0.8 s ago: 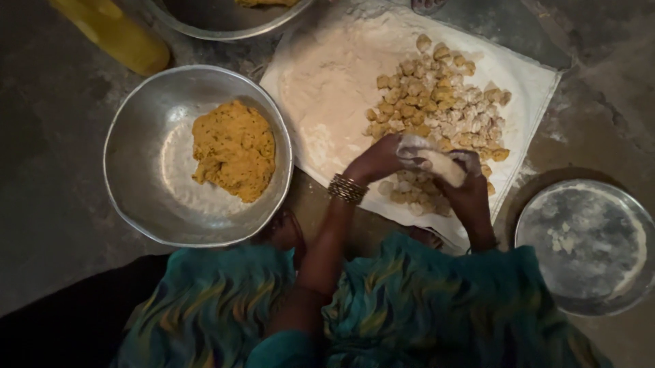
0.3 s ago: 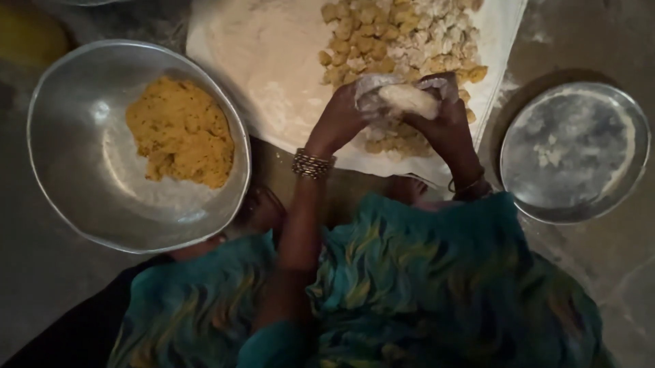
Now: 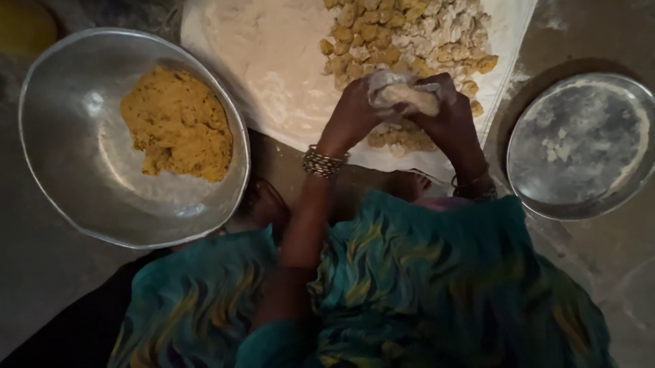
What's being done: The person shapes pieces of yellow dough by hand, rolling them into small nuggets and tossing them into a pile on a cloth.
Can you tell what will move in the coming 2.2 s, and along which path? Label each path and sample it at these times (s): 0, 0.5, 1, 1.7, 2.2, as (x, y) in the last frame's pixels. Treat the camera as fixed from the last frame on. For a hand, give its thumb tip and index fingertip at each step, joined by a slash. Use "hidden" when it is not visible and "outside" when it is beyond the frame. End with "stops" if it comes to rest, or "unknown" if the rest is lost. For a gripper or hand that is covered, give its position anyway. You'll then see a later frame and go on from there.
left hand: (405, 110)/(390, 77) (407, 117)/(386, 82) (399, 121)/(395, 99) (392, 97)/(381, 88) (408, 109)/(399, 87)
right hand: (403, 111)/(420, 83) (410, 106)/(421, 89) (421, 114)/(420, 106) (405, 123)/(425, 90) (410, 111)/(420, 96)

